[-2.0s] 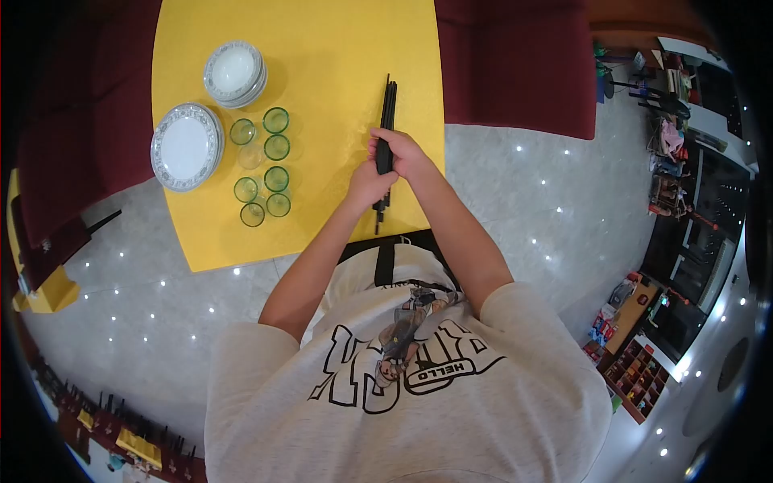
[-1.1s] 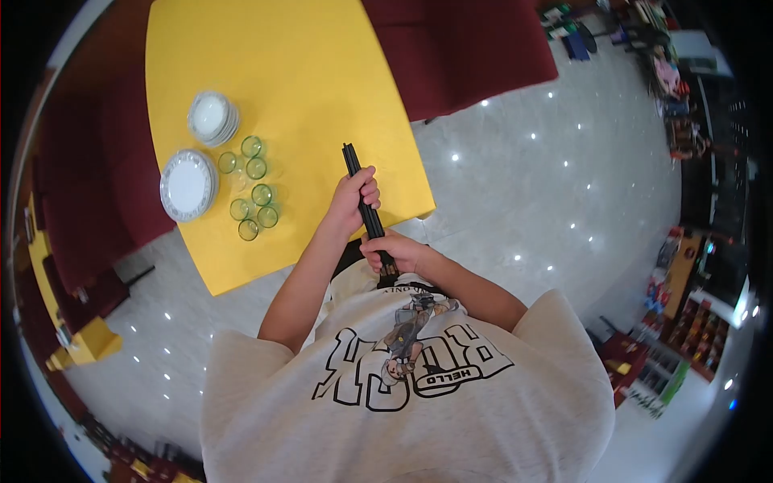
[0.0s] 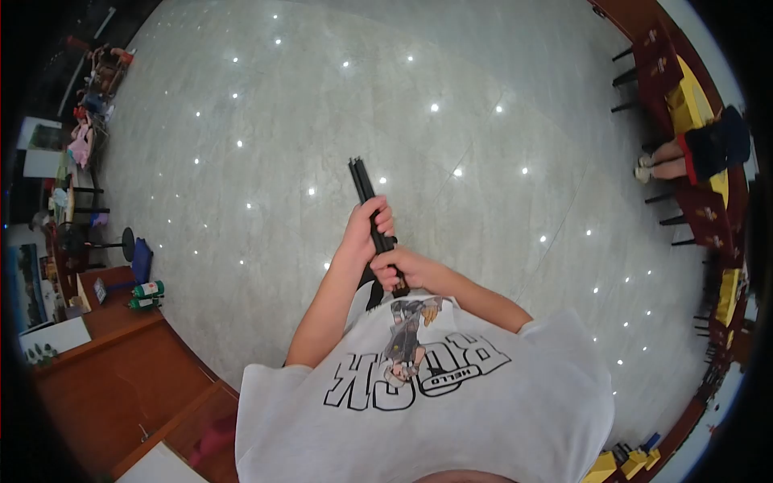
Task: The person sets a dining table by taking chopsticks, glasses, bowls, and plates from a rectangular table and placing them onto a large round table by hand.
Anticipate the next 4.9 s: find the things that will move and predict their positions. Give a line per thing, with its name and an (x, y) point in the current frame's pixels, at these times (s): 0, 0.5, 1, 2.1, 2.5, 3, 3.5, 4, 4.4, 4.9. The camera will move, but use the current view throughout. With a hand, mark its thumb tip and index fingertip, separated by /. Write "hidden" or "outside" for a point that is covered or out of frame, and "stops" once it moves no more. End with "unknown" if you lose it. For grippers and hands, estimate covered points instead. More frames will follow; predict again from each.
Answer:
bundle of black chopsticks: (377, 223) outside outside outside outside outside outside stops
left hand: (381, 198)/(377, 211) (394, 61)/(394, 72) outside outside outside outside outside outside stops
right hand: (373, 265)/(387, 266) (371, 99)/(380, 104) outside/(407, 2) outside outside outside outside stops

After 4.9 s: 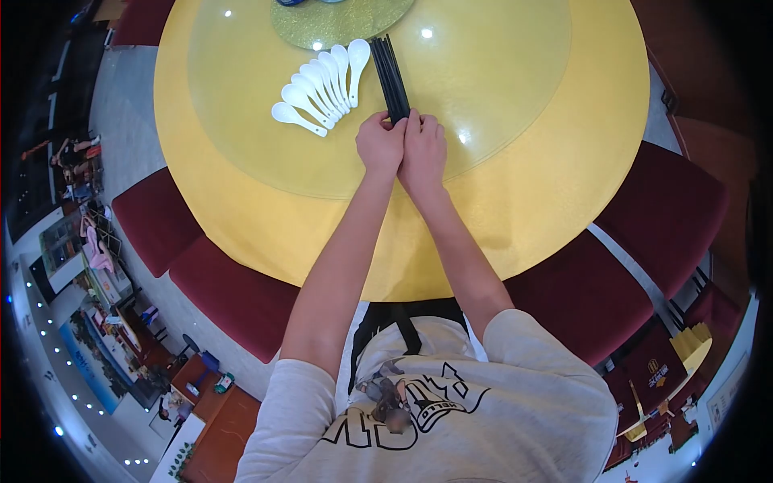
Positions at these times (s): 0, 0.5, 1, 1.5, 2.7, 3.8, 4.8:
bundle of black chopsticks: (395, 93) (392, 120) (360, 167) (359, 151) (302, 435) hidden hidden
left hand: (404, 123)/(388, 116) (396, 141)/(385, 131) (384, 200)/(364, 172) (399, 186)/(388, 154) (340, 420)/(333, 415) (338, 456)/(338, 455) (337, 467)/(337, 465)
right hand: (404, 141)/(416, 113) (404, 156)/(428, 122) (417, 168)/(436, 137) (429, 164)/(431, 138) (324, 409)/(317, 402) (327, 459)/(327, 458) (330, 467)/(331, 466)

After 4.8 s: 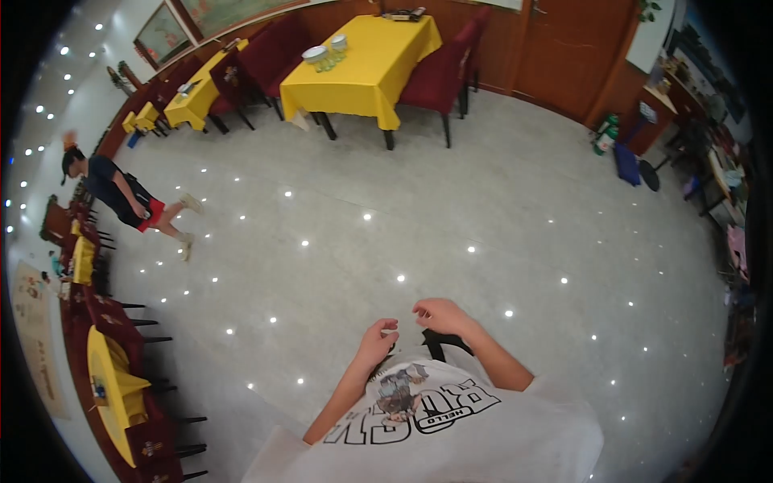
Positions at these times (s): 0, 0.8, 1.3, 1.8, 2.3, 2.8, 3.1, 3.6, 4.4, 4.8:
green drinking glass: hidden (321, 68) (321, 68) (321, 68) (321, 68) (324, 68) (324, 70) (326, 72) (368, 100) (412, 160)
green drinking glass: hidden (323, 68) (323, 68) (323, 68) (323, 68) (319, 70) (319, 71) (321, 73) (357, 101) (400, 157)
green drinking glass: hidden (326, 59) (326, 59) (326, 59) (326, 59) (333, 67) (334, 67) (335, 71) (375, 111) (385, 188)
green drinking glass: hidden (327, 61) (327, 61) (327, 61) (327, 61) (327, 70) (327, 71) (329, 74) (364, 106) (379, 177)
left hand: (397, 330)/(397, 320) (334, 152)/(337, 152) (328, 110)/(330, 112) (303, 76)/(303, 74) (314, 62)/(318, 58) (321, 70)/(322, 71) (321, 72)/(322, 72) (323, 74)/(323, 74) (359, 104)/(363, 104) (401, 163)/(404, 165)
right hand: (416, 320)/(415, 310) (350, 144)/(350, 144) (334, 92)/(334, 94) (329, 66)/(330, 66) (323, 61)/(326, 57) (330, 69)/(331, 68) (331, 69)/(332, 69) (333, 72)/(334, 72) (364, 107)/(370, 109) (382, 177)/(385, 183)

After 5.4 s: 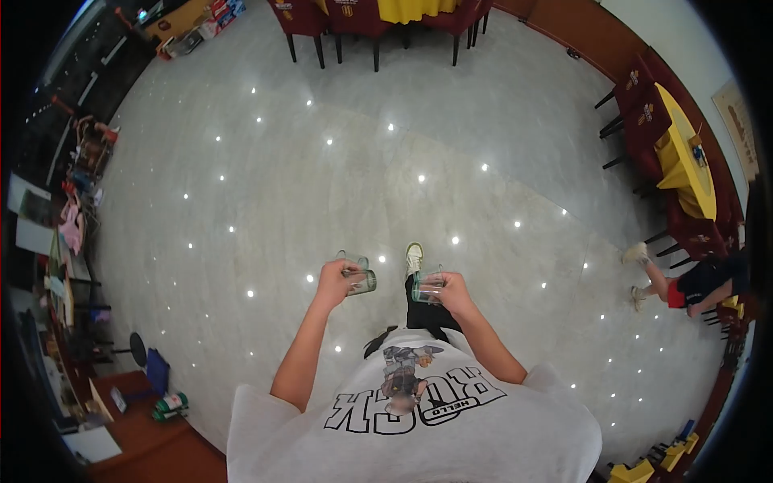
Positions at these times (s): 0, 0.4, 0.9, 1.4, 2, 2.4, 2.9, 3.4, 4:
green drinking glass: (351, 264) (345, 153) (317, 77) (332, 13) outside outside outside outside hidden
green drinking glass: (360, 281) (352, 166) (320, 84) (334, 17) outside outside outside outside outside
green drinking glass: (428, 278) (396, 126) (360, 56) (363, 9) outside outside outside outside outside
green drinking glass: (428, 290) (397, 138) (363, 63) (364, 14) outside outside outside outside outside
left hand: (364, 276)/(360, 270) (355, 160)/(354, 157) (321, 79)/(320, 79) (336, 13)/(335, 14) outside outside outside outside outside
right hand: (422, 288)/(422, 282) (392, 134)/(390, 133) (356, 57)/(359, 59) (359, 10)/(361, 13) outside outside outside outside outside

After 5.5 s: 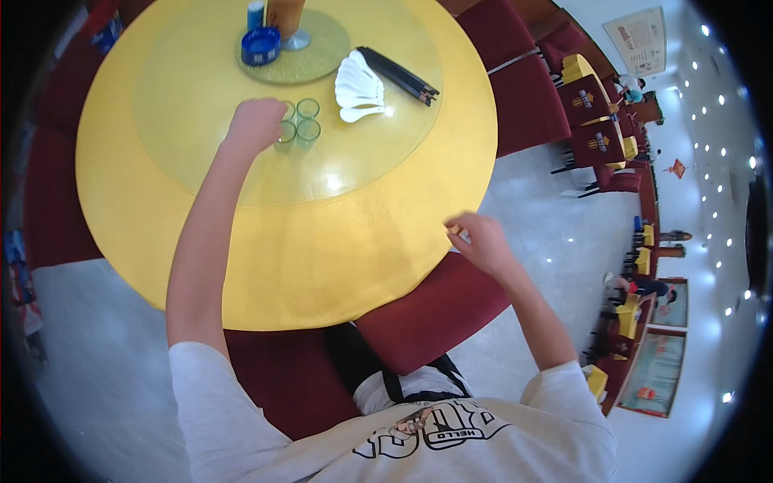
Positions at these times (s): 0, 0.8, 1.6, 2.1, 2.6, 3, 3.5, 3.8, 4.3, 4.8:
left hand: (275, 124)/(278, 116) (529, 391)/(520, 396) (582, 379)/(580, 374) (597, 398)/(597, 395) (593, 393)/(593, 391) (599, 401)/(599, 401) (605, 399)/(605, 398) (602, 393)/(602, 392) (607, 389)/(607, 390) (602, 398)/(601, 399)
right hand: (453, 233)/(451, 226) (537, 401)/(539, 403) (570, 406)/(567, 410) (576, 412)/(574, 415) (594, 402)/(593, 402) (602, 406)/(601, 406) (600, 404)/(599, 404) (605, 399)/(605, 398) (605, 401)/(604, 401) (599, 405)/(598, 406)

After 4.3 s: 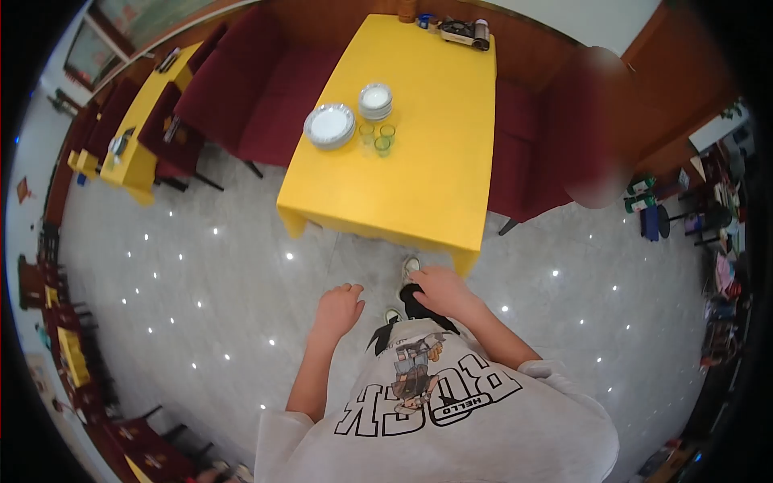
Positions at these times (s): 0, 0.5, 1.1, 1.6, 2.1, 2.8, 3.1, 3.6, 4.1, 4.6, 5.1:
green drinking glass: (367, 132) (367, 132) (371, 136) (371, 141) (371, 151) (366, 179) (363, 179) (363, 242) (478, 423) outside outside
clear drinking glass: (367, 146) (367, 146) (369, 147) (368, 152) (367, 164) (359, 194) (358, 192) (355, 256) (468, 432) outside outside
green drinking glass: (388, 133) (388, 133) (385, 132) (390, 142) (391, 164) (390, 181) (391, 191) (421, 306) (449, 453) outside outside
green drinking glass: (383, 146) (383, 146) (379, 146) (382, 156) (381, 176) (380, 195) (381, 204) (408, 313) (437, 453) outside outside
left hand: (359, 304)/(359, 290) (362, 193)/(364, 185) (367, 142)/(370, 138) (367, 146)/(369, 144) (369, 154)/(369, 154) (361, 185)/(363, 181) (360, 186)/(361, 181) (360, 255)/(361, 251) (469, 428)/(477, 427) outside outside
right hand: (419, 293)/(417, 281) (391, 166)/(392, 159) (383, 143)/(383, 135) (386, 149)/(387, 147) (389, 171)/(390, 170) (386, 189)/(388, 188) (387, 199)/(388, 199) (406, 309)/(409, 306) (447, 450)/(450, 450) outside outside

